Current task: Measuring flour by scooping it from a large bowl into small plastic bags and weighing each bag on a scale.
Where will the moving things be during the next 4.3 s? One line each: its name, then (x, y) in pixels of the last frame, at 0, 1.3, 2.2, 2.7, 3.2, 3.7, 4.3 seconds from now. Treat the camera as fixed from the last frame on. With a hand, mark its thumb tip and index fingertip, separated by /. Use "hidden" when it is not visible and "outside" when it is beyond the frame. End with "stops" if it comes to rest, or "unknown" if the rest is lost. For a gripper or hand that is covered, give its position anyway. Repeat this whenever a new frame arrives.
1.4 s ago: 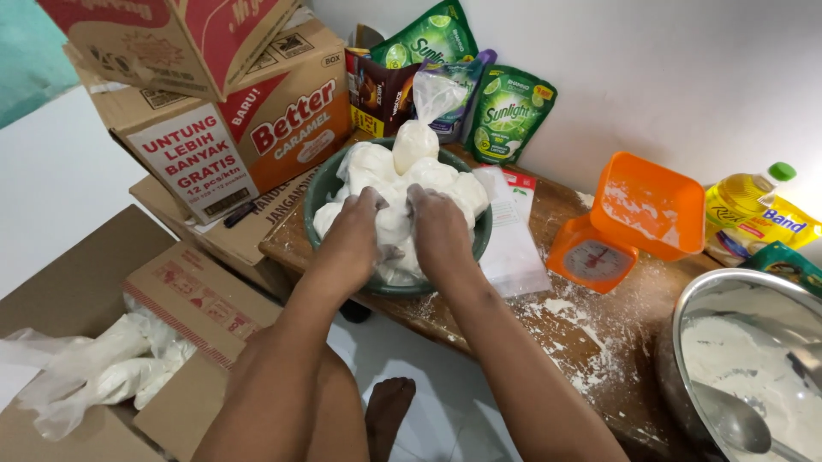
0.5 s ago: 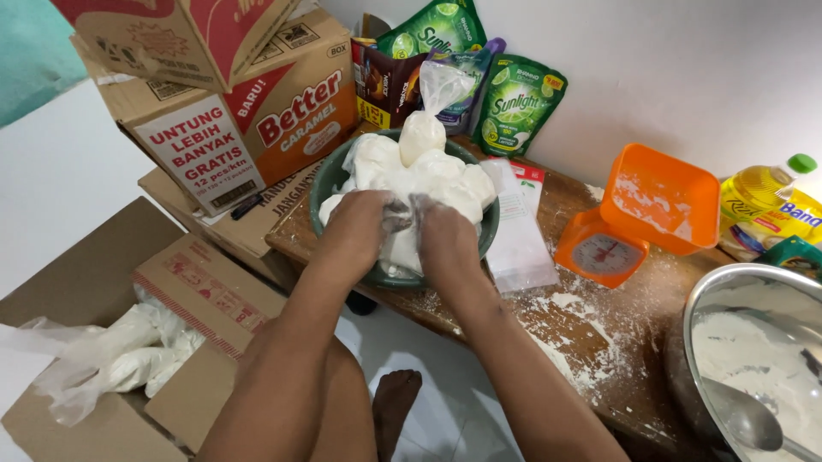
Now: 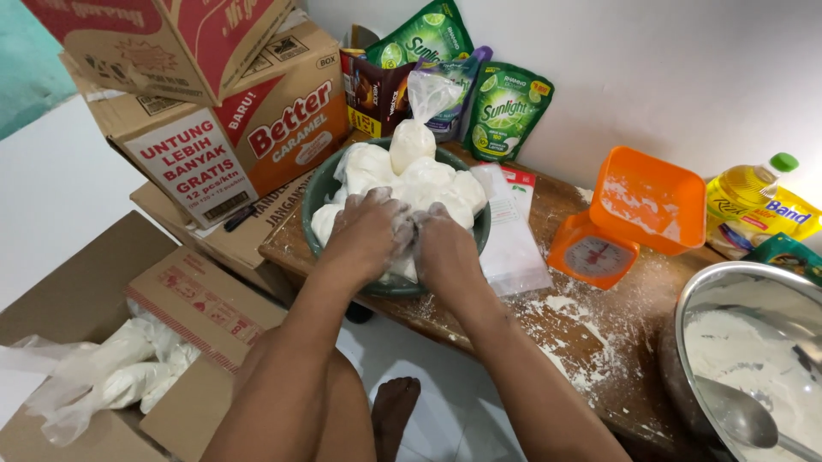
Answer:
small clear plastic bag: hidden hidden hidden hidden hidden (533, 276) (563, 275)
pack of plastic bags: (510, 235) (510, 235) (510, 235) (510, 235) (521, 219) (522, 216) (543, 209)
left hand: (410, 229)/(403, 214) (411, 184)/(408, 192) (496, 285)/(506, 256) (489, 293)/(504, 256) (508, 305)/(514, 258) (521, 275)/(519, 275) (542, 260)/(538, 266)
right hand: (417, 236)/(419, 228) (540, 297)/(542, 294) (506, 294)/(508, 282) (515, 284)/(513, 276) (530, 290)/(531, 282) (556, 289)/(556, 285) (607, 290)/(598, 307)

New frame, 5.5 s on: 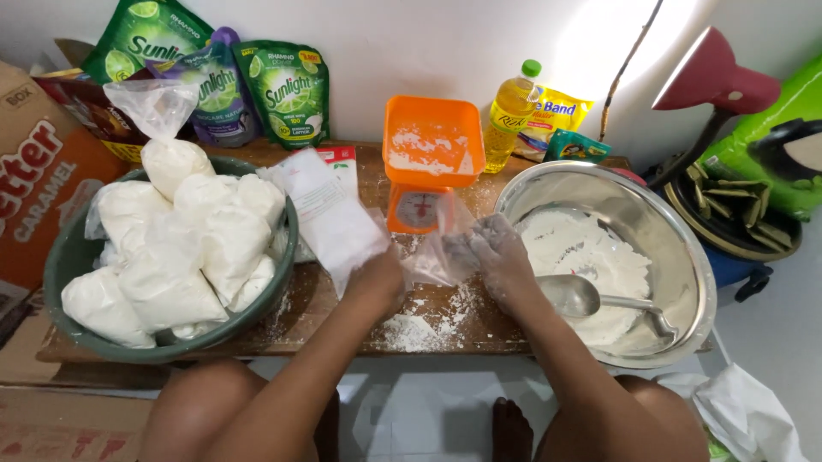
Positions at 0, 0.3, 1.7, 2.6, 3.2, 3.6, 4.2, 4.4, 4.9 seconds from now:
small clear plastic bag: (437, 250) (445, 219) (430, 228) (438, 243) (445, 225) (448, 244) (458, 244) (461, 243) (445, 251)
pack of plastic bags: (330, 218) (322, 208) (350, 207) stops
left hand: (403, 300)/(397, 261) (365, 281)/(372, 241) (359, 206)/(373, 221) (452, 219)/(433, 237) (437, 196)/(433, 208) (444, 215)/(442, 223) (433, 211)/(437, 220) (430, 207)/(434, 224) (450, 221)/(433, 219)
right hand: (465, 231)/(465, 229) (499, 205)/(493, 198) (514, 211)/(514, 188) (448, 245)/(451, 244) (466, 236)/(463, 228) (458, 238)/(456, 240) (474, 225)/(470, 236) (476, 217)/(465, 220) (454, 248)/(451, 244)

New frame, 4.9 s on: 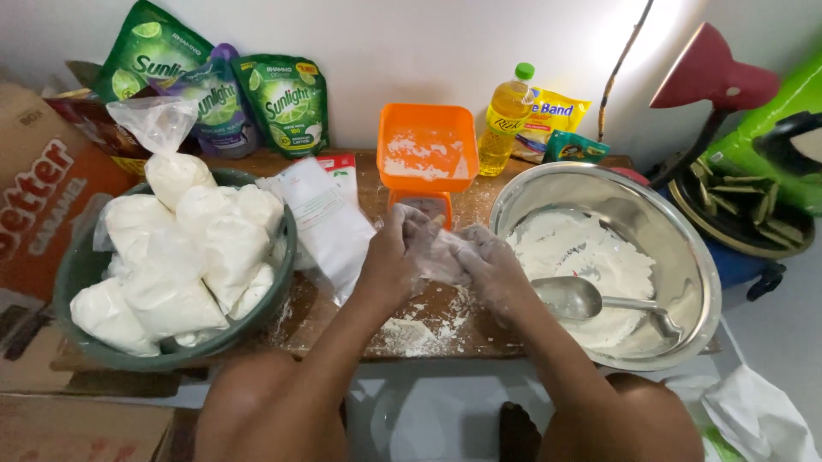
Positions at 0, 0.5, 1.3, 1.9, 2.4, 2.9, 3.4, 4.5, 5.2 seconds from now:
small clear plastic bag: (441, 255) (455, 246) (460, 247) (458, 242) (449, 240) (454, 246) (443, 248) (443, 243) (459, 257)
left hand: (444, 225)/(428, 224) (389, 259)/(357, 243) (356, 203)/(336, 190) (449, 240)/(434, 242) (430, 212)/(425, 219) (463, 245)/(452, 228) (431, 234)/(413, 221) (446, 219)/(450, 212) (468, 249)/(452, 234)
right hand: (450, 253)/(448, 248) (460, 238)/(454, 235) (474, 237)/(464, 234) (462, 237)/(460, 235) (462, 234)/(456, 245) (479, 231)/(473, 231) (464, 249)/(460, 228) (468, 240)/(476, 240) (468, 249)/(469, 238)

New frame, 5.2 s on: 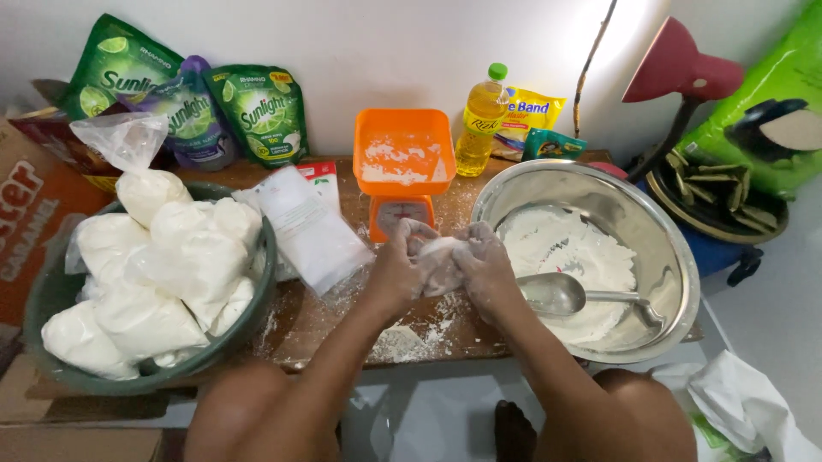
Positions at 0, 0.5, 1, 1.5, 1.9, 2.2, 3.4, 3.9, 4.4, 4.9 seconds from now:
small clear plastic bag: (439, 261) (429, 263) (440, 264) (452, 244) (476, 238) (551, 231) (544, 232) (544, 225) (540, 228) (549, 245)
metal scoop: (556, 294) (556, 294) (556, 294) (556, 294) (553, 293) (548, 294) (635, 286) (563, 297) (583, 277) (586, 245)
left hand: (447, 251)/(431, 238) (418, 256)/(414, 234) (431, 255)/(422, 256) (432, 249)/(419, 255) (451, 248)/(440, 254) (525, 233)/(513, 237) (522, 235)/(514, 239) (523, 231)/(515, 235) (522, 235)/(515, 239) (538, 252)/(534, 257)
right hand: (447, 252)/(449, 241) (439, 269)/(446, 256) (452, 249)/(449, 250) (520, 239)/(521, 229) (586, 303)/(582, 291) (583, 307)/(580, 300) (672, 281)/(673, 284) (591, 292)/(587, 293) (626, 278)/(613, 284) (614, 240)/(626, 247)

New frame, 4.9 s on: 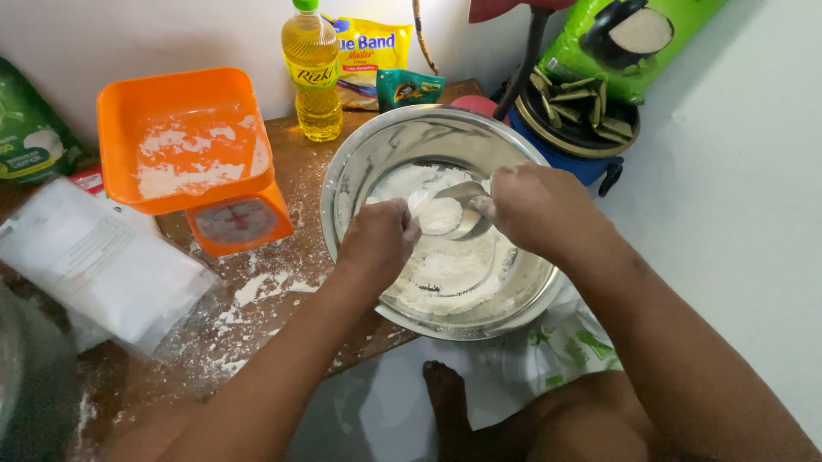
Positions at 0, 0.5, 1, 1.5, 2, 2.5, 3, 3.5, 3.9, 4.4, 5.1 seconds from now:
small clear plastic bag: (421, 216) (414, 208) (406, 173) (412, 195) (409, 196) (408, 197) (407, 196) (405, 207) (410, 212) (406, 212) (407, 188)
metal scoop: (456, 212) (471, 196) (441, 194) (476, 269) (473, 272) (460, 212) (420, 250) (463, 223) (446, 199) (445, 194) (441, 200)
left hand: (410, 227)/(408, 233) (405, 210)/(397, 224) (379, 171)/(379, 177) (390, 192)/(387, 194) (386, 192)/(381, 196) (386, 190)/(382, 192) (388, 192)/(383, 193) (392, 198)/(388, 199) (393, 202)/(390, 203) (394, 203)/(392, 204) (383, 184)/(380, 193)
right hand: (484, 200)/(499, 202) (502, 189)/(528, 210) (457, 207)/(468, 203) (506, 272)/(494, 252) (506, 262)/(509, 262) (492, 216)/(493, 209) (453, 235)/(447, 222) (507, 208)/(492, 197) (481, 191)/(489, 178) (475, 188)/(491, 177) (459, 208)/(461, 191)

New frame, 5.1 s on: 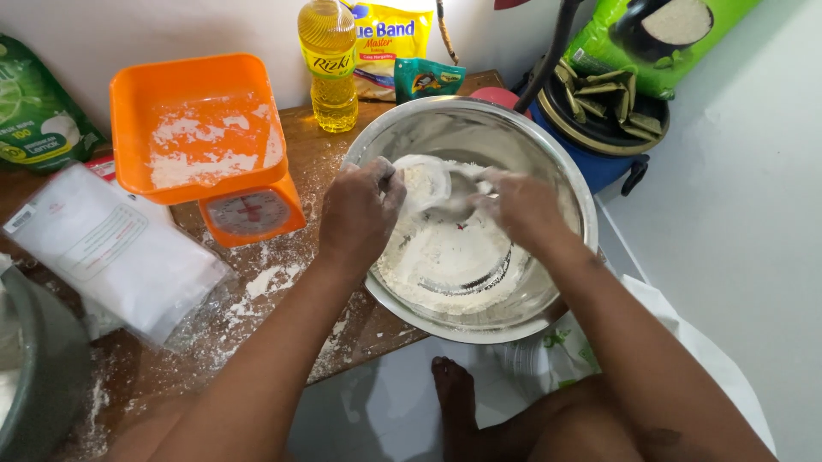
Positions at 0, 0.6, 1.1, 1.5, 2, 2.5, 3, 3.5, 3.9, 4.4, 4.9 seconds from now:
small clear plastic bag: (421, 184) (420, 187) (419, 184) (418, 185) (421, 197) (421, 195) (441, 189) (456, 207) (450, 224) (417, 184) (197, 92)
metal scoop: (456, 196) (507, 234) (431, 240) (434, 246) (467, 189) (472, 173) (475, 216) (465, 239) (465, 239) (465, 239) hidden
left hand: (396, 178)/(393, 187) (398, 178)/(392, 188) (398, 178)/(393, 187) (395, 176)/(392, 185) (406, 186)/(401, 193) (406, 180)/(397, 190) (411, 168)/(415, 185) (436, 183)/(435, 191) (424, 212)/(415, 199) (392, 156)/(387, 147) (150, 81)/(125, 63)
right hand: (475, 204)/(477, 187) (533, 224)/(531, 211) (466, 236)/(460, 230) (475, 233)/(462, 227) (508, 187)/(504, 170) (519, 179)/(519, 149) (501, 236)/(499, 215) (478, 194)/(474, 166) (483, 199)/(484, 200) (458, 172)/(456, 172) (239, 71)/(247, 77)

